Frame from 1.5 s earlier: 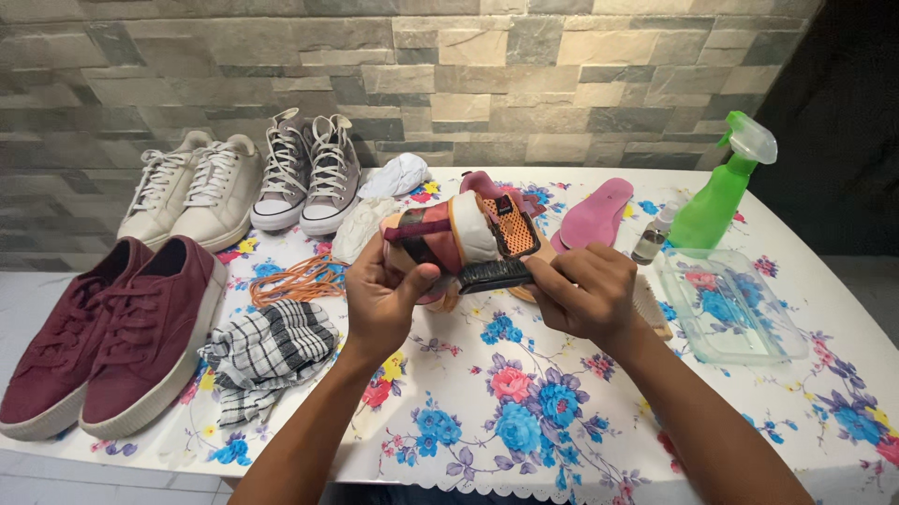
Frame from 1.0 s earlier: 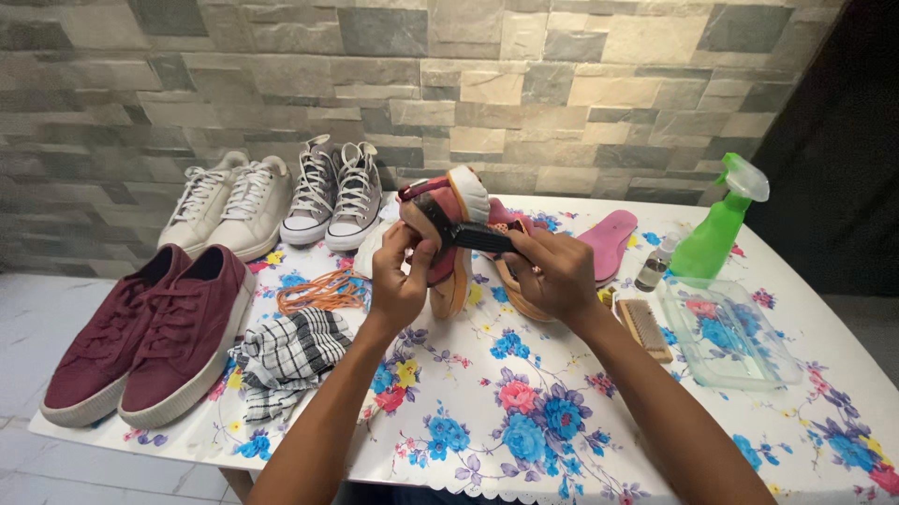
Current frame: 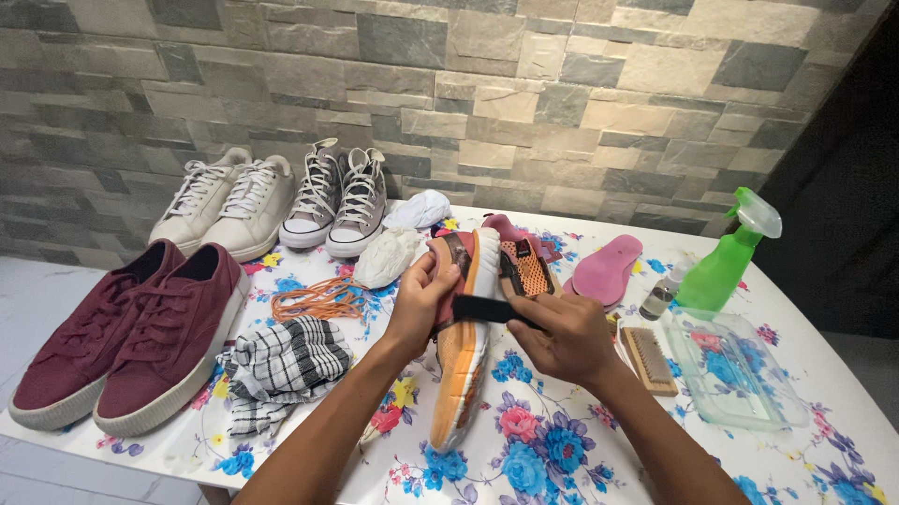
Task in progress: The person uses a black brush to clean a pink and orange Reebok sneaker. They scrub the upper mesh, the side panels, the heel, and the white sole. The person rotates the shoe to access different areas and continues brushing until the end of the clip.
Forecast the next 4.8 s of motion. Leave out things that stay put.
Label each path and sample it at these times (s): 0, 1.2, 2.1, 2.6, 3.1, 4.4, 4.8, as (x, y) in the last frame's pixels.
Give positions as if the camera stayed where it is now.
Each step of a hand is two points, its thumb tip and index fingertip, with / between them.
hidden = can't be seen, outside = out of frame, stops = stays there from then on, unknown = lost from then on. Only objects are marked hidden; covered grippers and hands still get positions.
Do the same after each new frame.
pink and orange sneaker: (461, 337) (456, 337) (452, 337) (451, 328) (455, 336) (458, 358) (474, 369)
black brush: (497, 311) (503, 318) (498, 320) (486, 334) (510, 296) (516, 331) (564, 275)
left hand: (463, 261)/(467, 253) (458, 270)/(456, 262) (449, 272)/(454, 262) (445, 260)/(452, 253) (455, 268)/(463, 264) (456, 275)/(478, 288) (488, 285)/(502, 302)
right hand: (508, 317)/(505, 302) (514, 322)/(513, 339) (505, 325)/(504, 335) (497, 335)/(492, 339) (519, 299)/(513, 306) (527, 328)/(522, 335) (542, 283)/(560, 314)

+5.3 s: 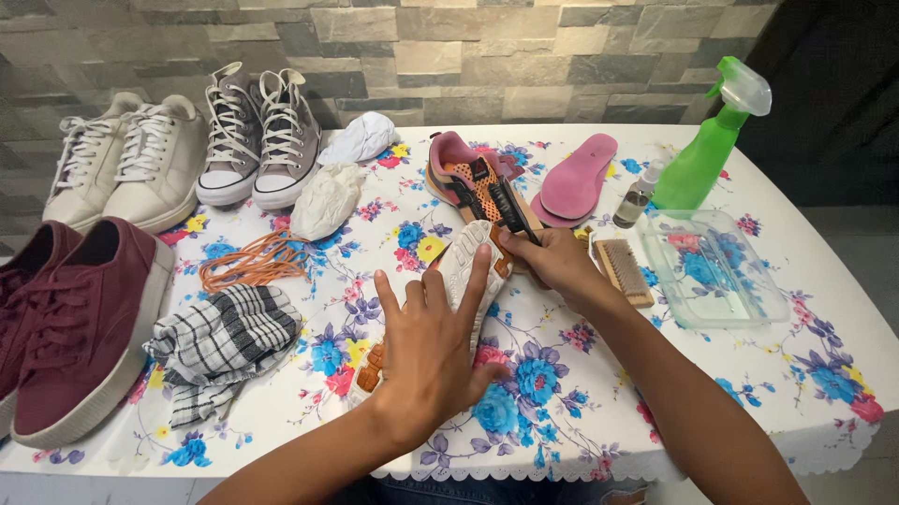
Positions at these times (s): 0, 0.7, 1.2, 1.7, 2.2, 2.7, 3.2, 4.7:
pink and orange sneaker: (452, 288) (400, 267) (392, 271) (392, 271) (400, 279) (398, 276) (402, 278) (406, 283)
black brush: (514, 217) (545, 258) (718, 252) (706, 263) (713, 262) (587, 246) (513, 278) (504, 251)
left hand: (513, 370)/(488, 246) (400, 312)/(437, 219) (455, 307)/(474, 224) (408, 320)/(416, 215) (422, 329)/(413, 250) (420, 320)/(417, 248) (415, 321)/(421, 255) (414, 325)/(425, 262)
right hand: (499, 234)/(516, 257) (562, 266)/(553, 267) (725, 275)/(732, 280) (717, 272)/(726, 273) (734, 279)/(737, 278) (610, 262)/(599, 256) (529, 274)/(513, 270) (518, 256)/(517, 246)

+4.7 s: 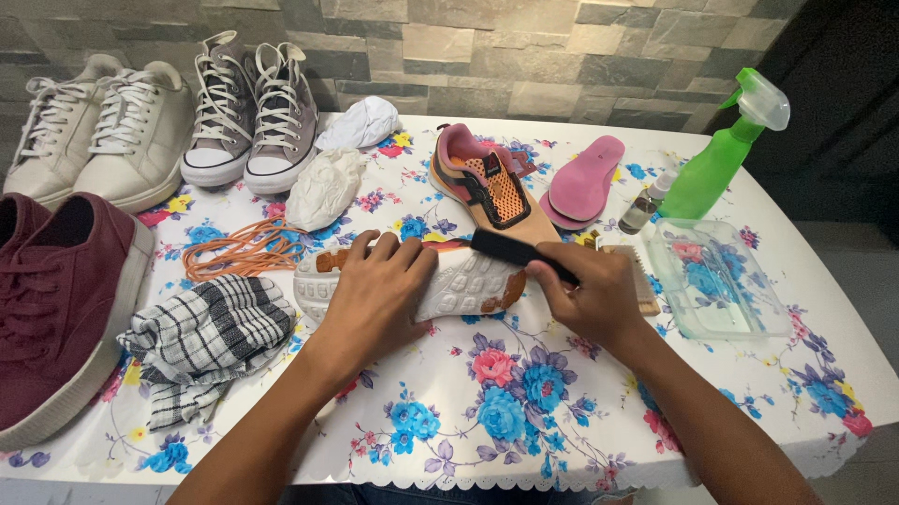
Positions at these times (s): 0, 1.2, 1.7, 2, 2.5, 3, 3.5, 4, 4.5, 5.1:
black brush: (518, 252) (499, 279) (495, 311) (509, 293) (519, 293) (522, 293) (541, 278) (517, 328) (522, 310) (526, 292)
right hand: (534, 259)/(532, 248) (508, 293)/(514, 284) (513, 314)/(509, 307) (523, 299)/(522, 292) (531, 292)/(536, 296) (535, 290)/(535, 299) (550, 276)/(543, 283) (530, 320)/(531, 330) (533, 305)/(536, 310) (539, 291)/(535, 292)

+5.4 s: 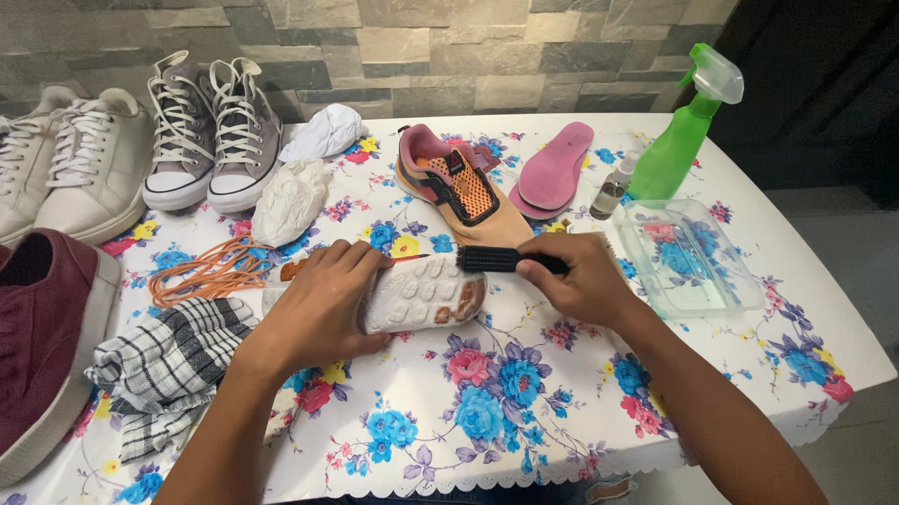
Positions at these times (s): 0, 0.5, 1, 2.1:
black brush: (506, 260) (486, 317) (485, 273) (435, 271)
left hand: (383, 345)/(391, 271) (384, 345)/(391, 270) (388, 327)/(386, 254) (364, 363)/(339, 276)
right hand: (520, 259)/(510, 256) (498, 311)/(488, 305) (500, 276)/(500, 267) (453, 281)/(463, 283)

